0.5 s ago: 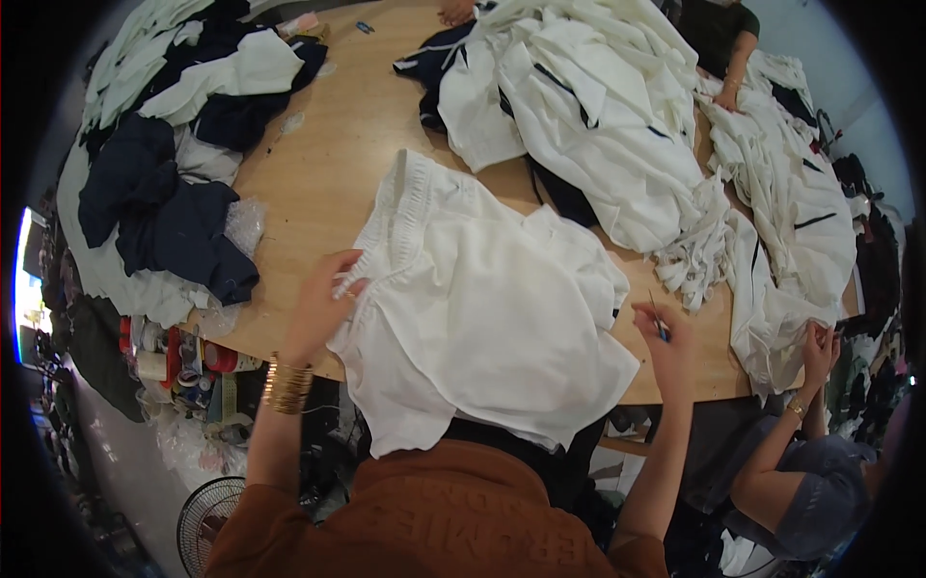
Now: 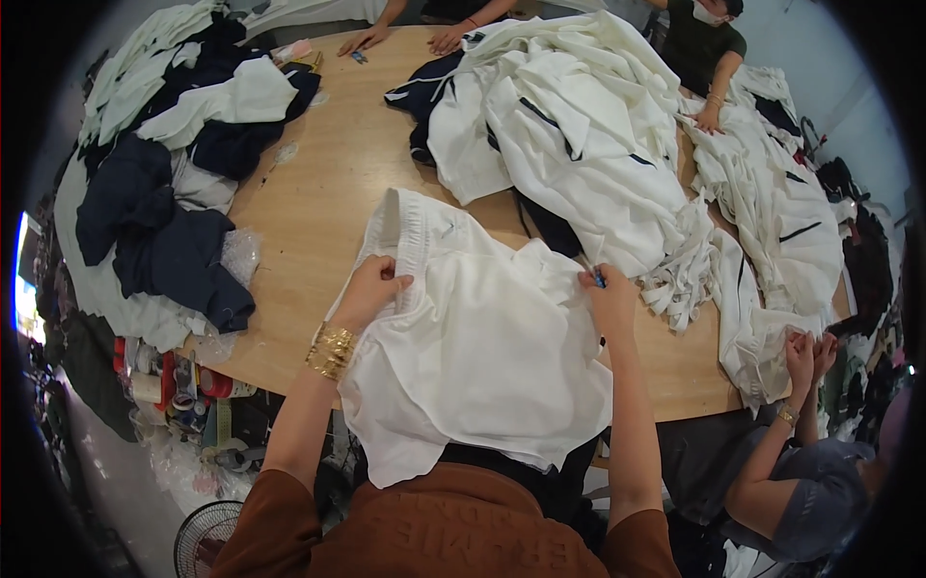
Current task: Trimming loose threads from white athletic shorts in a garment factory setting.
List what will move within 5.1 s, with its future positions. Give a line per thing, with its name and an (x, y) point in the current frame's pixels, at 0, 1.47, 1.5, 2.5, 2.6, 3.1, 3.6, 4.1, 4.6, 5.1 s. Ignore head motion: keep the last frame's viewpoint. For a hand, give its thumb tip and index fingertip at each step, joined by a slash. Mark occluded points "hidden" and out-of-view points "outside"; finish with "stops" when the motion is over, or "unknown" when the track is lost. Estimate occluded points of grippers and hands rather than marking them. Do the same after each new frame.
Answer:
white athletic shorts: (475, 344) (473, 371) (472, 369) (416, 335) (440, 348) (497, 391) (525, 404) (450, 330) (374, 379) (473, 406)
blue thread snips: (598, 277) (638, 351) (632, 351) (634, 319) stops
left hand: (409, 281)/(404, 265) (347, 322)/(343, 304) (349, 323)/(344, 306) (487, 356)/(491, 329) (496, 370)/(507, 331) (465, 372)/(465, 366) (504, 338)/(535, 353) (460, 398)/(447, 338) (256, 289)/(263, 268) (396, 382)/(413, 332)
right hand: (585, 275)/(595, 275) (621, 345)/(628, 341) (613, 343)/(622, 339) (473, 371)/(483, 321) (493, 354)/(494, 313) (586, 380)/(594, 355) (490, 373)/(479, 349) (436, 363)/(431, 331) (497, 409)/(483, 386) (514, 369)/(493, 347)

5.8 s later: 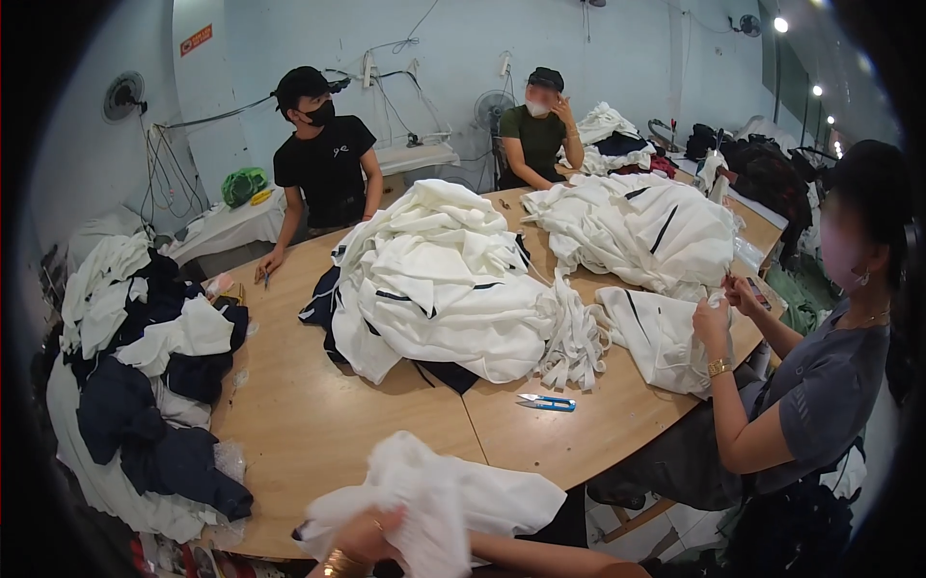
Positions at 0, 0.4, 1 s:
white athletic shorts: (431, 503) (445, 495) (465, 496)
left hand: (391, 503)/(416, 499) (492, 526)/(498, 521) (317, 438)/(340, 434)
right hand: (408, 517)/(391, 513) (447, 511)/(434, 499) (689, 434)/(680, 446)

